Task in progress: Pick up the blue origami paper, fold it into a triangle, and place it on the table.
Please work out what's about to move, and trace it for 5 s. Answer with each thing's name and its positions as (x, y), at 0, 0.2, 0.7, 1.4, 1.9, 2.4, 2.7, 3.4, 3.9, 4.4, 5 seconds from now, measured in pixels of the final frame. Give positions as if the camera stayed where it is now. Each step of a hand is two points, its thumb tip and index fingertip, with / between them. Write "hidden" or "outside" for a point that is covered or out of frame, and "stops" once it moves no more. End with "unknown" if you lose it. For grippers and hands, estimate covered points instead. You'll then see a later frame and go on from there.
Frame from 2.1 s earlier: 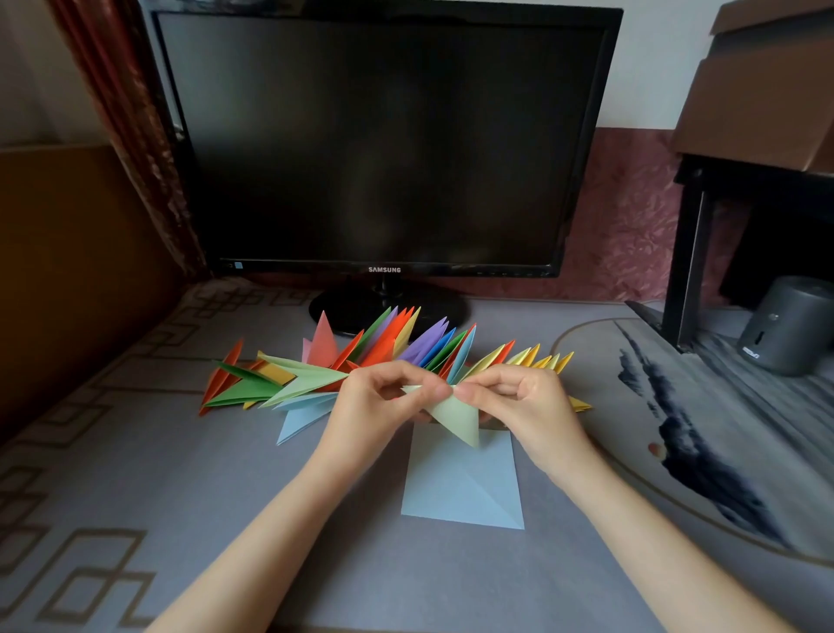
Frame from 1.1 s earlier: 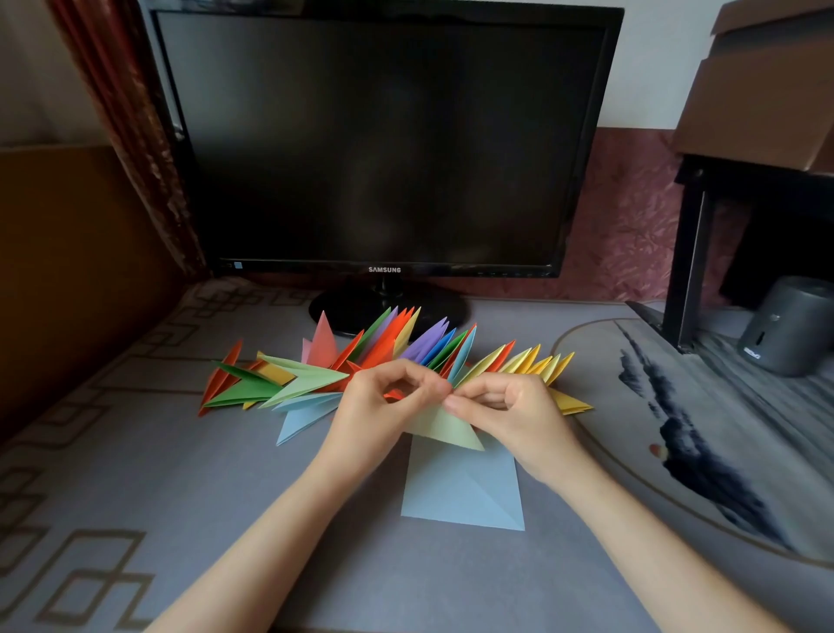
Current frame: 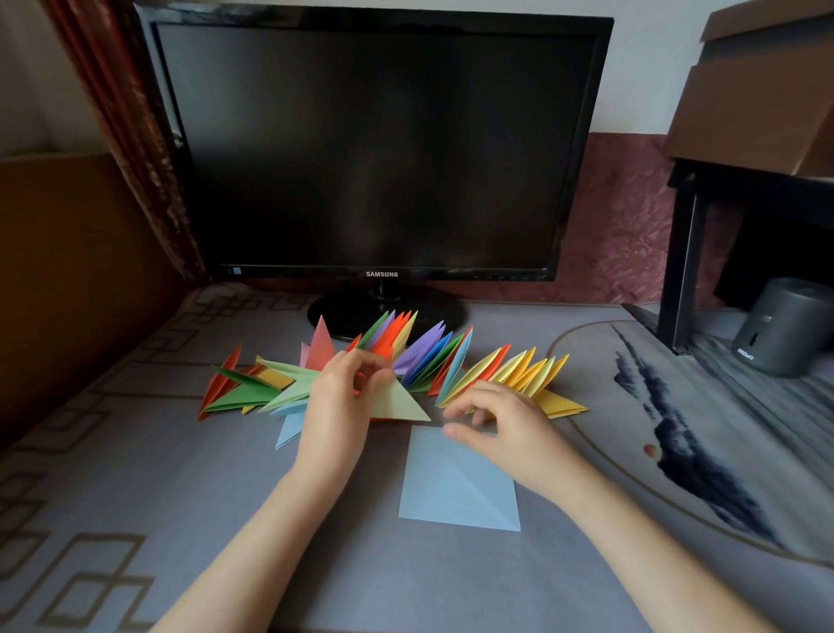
light green origami paper: (394, 403) (392, 410) (395, 416) (400, 420) (407, 423) stops
light blue origami paper: (460, 478) (461, 479) (467, 477) (458, 420) (435, 393) (439, 370) (447, 379) (455, 388) (453, 392) (435, 364) (442, 365)
left hand: (386, 368)/(393, 366) (379, 376)/(390, 365) (388, 388)/(389, 377) (454, 405)/(444, 377) (422, 380)/(418, 370) (423, 374)/(433, 370) (414, 351)/(447, 373) (446, 399)/(447, 391) (458, 416)/(452, 399) (441, 392)/(434, 378) (450, 385)/(443, 375)
right hand: (442, 422)/(442, 411) (436, 440)/(434, 402) (441, 444)/(446, 425) (470, 377)/(484, 376) (481, 419)/(422, 392) (450, 395)/(450, 391) (460, 385)/(466, 390) (469, 376)/(472, 377) (465, 380)/(471, 382) (445, 398)/(446, 391) (450, 388)/(450, 398)

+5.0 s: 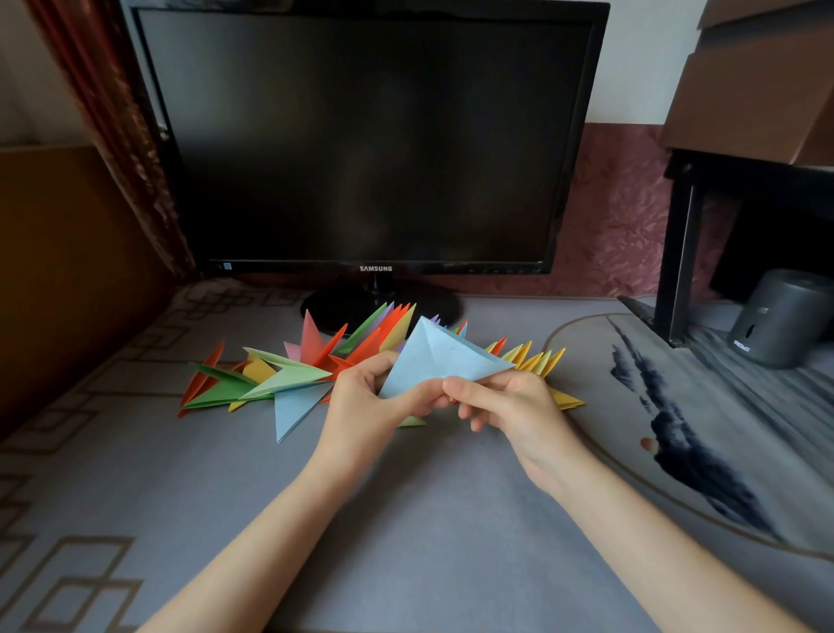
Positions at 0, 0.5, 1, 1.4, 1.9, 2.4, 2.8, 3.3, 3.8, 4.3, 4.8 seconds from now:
light blue origami paper: (437, 360) (428, 347) (413, 341) (439, 355) (482, 329) (436, 397) (432, 379) (439, 360) (456, 369) (447, 399) (454, 401)
left hand: (445, 381)/(438, 370) (437, 371)/(428, 359) (425, 367)/(416, 351) (446, 387)/(435, 376) (426, 383)/(418, 373) (417, 355)/(424, 356) (412, 367)/(417, 356) (418, 367)/(428, 365) (444, 406)/(452, 390) (420, 362)/(424, 355) (421, 363)/(428, 358)
right hand: (445, 383)/(445, 393) (475, 354)/(464, 369) (489, 340)/(456, 352) (454, 375)/(453, 381) (493, 344)/(494, 354) (452, 393)/(453, 395) (472, 376)/(459, 358) (453, 388)/(445, 372) (474, 359)/(474, 350) (456, 378)/(451, 370) (457, 373)/(458, 362)

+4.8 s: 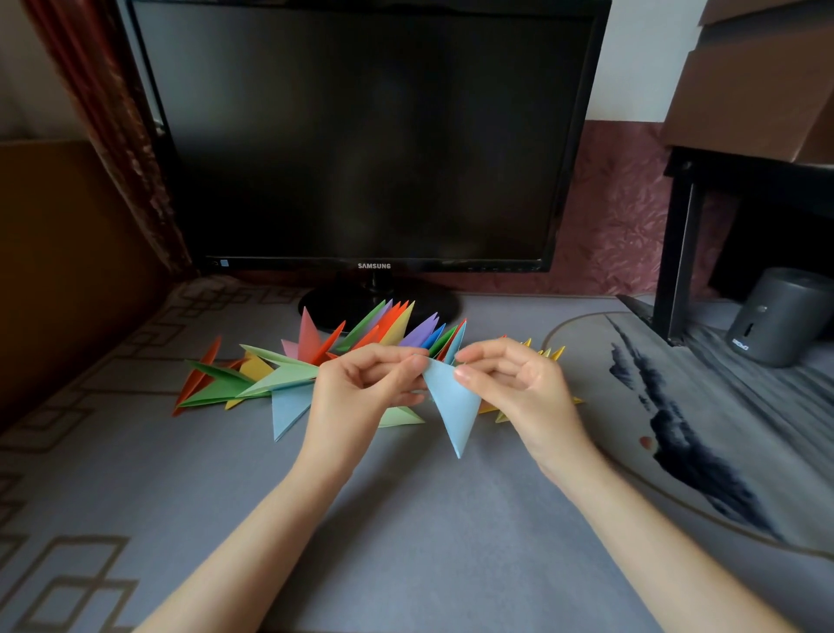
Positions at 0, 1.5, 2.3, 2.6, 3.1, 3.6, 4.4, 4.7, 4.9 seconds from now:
light blue origami paper: (453, 399) (462, 391) (456, 382) (452, 379) (452, 383) (438, 410) (425, 396) (413, 383) (412, 381)
left hand: (420, 361)/(427, 356) (434, 373)/(432, 389) (430, 367)/(424, 383) (427, 368)/(423, 381) (423, 367)/(418, 383) (442, 379)/(440, 389) (418, 359)/(419, 372) (406, 351)/(411, 364) (401, 347)/(407, 359)
right hand: (456, 371)/(458, 359) (466, 362)/(447, 371) (464, 365)/(454, 375) (449, 371)/(442, 371) (453, 376)/(439, 380) (435, 396)/(426, 405) (441, 393)/(434, 395) (449, 389)/(441, 396) (447, 386)/(442, 397)

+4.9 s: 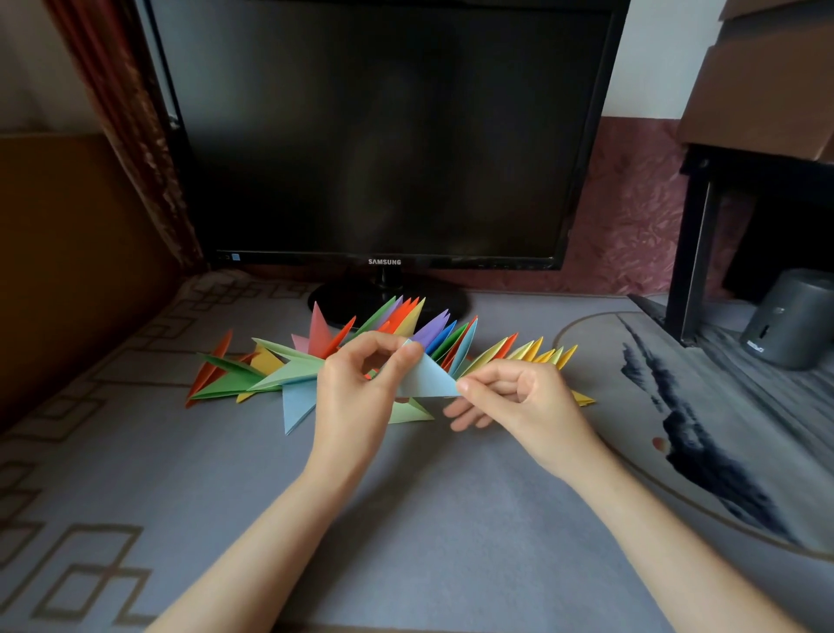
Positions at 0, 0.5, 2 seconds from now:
light blue origami paper: (424, 377) (409, 369) (454, 415)
left hand: (413, 343)/(419, 355) (395, 337)/(402, 349) (456, 430)/(453, 437)
right hand: (459, 383)/(454, 394) (468, 376)/(468, 391) (455, 422)/(449, 406)

